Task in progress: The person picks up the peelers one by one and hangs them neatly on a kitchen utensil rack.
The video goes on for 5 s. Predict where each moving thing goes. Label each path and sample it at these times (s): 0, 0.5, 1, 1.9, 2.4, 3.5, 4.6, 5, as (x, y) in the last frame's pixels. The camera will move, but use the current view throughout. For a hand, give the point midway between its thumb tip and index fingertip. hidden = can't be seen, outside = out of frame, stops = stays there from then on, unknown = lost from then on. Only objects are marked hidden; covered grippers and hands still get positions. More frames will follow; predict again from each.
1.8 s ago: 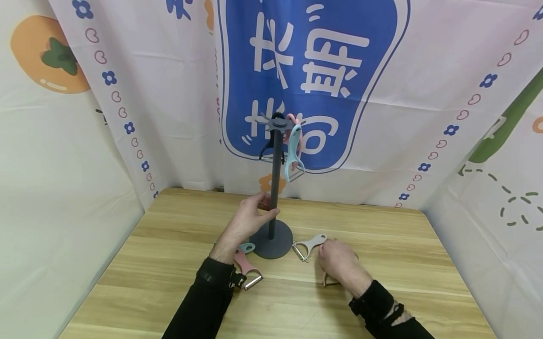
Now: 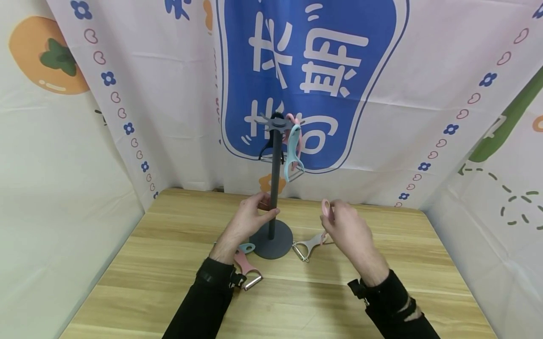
pink peeler: (326, 220) (325, 201) (325, 186) (313, 170) (301, 160) (286, 153) stops
right hand: (317, 211) (317, 190) (317, 179) (305, 163) (294, 154) (277, 146) (285, 155) (297, 162)

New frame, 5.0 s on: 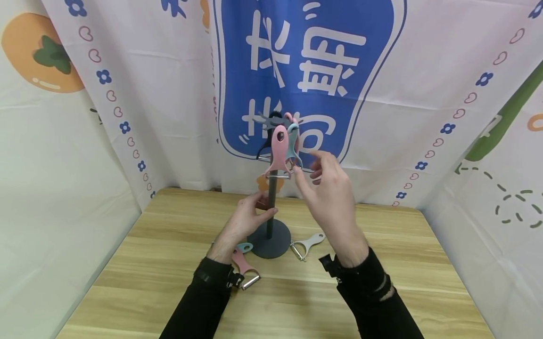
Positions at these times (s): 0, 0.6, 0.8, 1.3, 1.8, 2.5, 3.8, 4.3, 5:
right hand: (295, 162) (309, 173) (310, 180) (310, 194) (311, 204) (311, 224) (303, 244) (303, 241) (307, 237)

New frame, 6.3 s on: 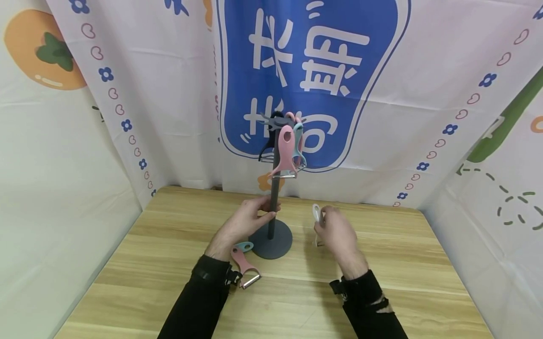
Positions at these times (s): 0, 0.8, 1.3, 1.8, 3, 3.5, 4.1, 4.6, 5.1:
light gray peeler: (318, 223) (323, 203) (326, 194) (326, 187) (299, 160) (290, 151) (286, 150) (275, 151) (275, 151)
right hand: (312, 219) (316, 199) (319, 192) (318, 186) (294, 160) (283, 152) (278, 152) (287, 156) (300, 167)

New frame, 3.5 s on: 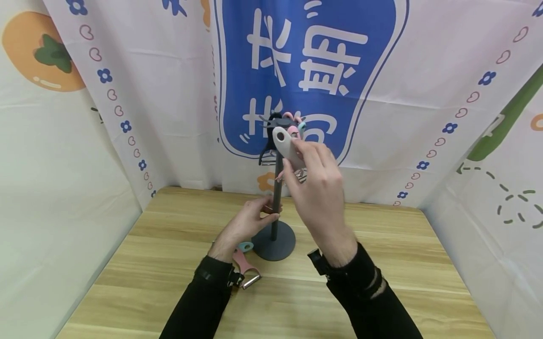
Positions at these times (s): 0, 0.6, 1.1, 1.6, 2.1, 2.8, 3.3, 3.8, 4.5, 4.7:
light gray peeler: (289, 152) (285, 151) (274, 152) stops
dark gray utensil rack: (277, 189) (277, 189) (277, 189) (278, 189) (278, 189) (277, 189) (277, 189) (278, 189) (299, 191) (309, 192)
left hand: (273, 211) (273, 211) (273, 211) (274, 211) (272, 210) (254, 200) (242, 195) stops
right hand: (282, 152) (277, 152) (286, 156) (299, 167) (301, 175) (279, 191) (268, 204) (264, 208) (283, 211) (292, 211)

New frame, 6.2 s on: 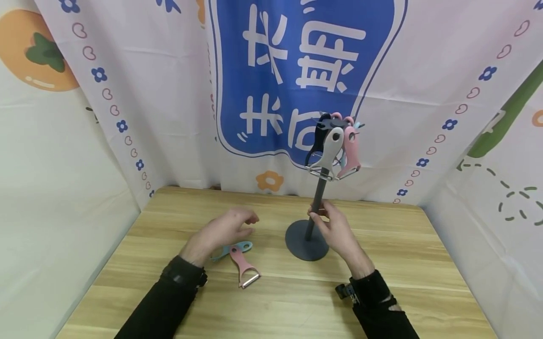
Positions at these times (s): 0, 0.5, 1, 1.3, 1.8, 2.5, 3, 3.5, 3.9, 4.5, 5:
light blue peeler: (231, 249) (231, 249) (234, 248) (235, 246) (235, 240) (237, 236) (235, 235) (237, 226) (240, 216) (254, 202) (264, 190)
left hand: (249, 227) (236, 242) (231, 249) (231, 248) (227, 240) (227, 237) (225, 233) (229, 224) (235, 212) (247, 198) (256, 185)

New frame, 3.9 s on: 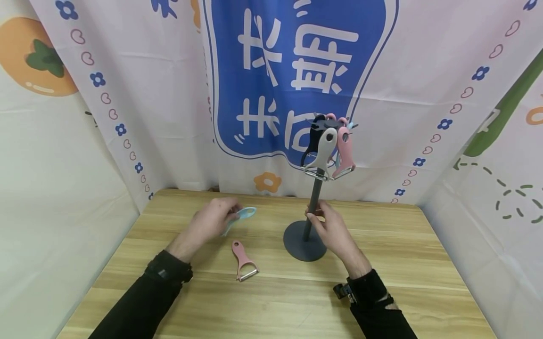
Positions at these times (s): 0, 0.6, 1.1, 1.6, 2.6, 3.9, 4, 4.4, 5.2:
light blue peeler: (238, 218) (251, 203) (261, 191) (269, 178) (281, 148) (297, 134) (298, 135) (301, 138) (306, 143)
left hand: (233, 214) (245, 199) (253, 186) (262, 172) (273, 144) (291, 129) (291, 131) (293, 135) (295, 141)

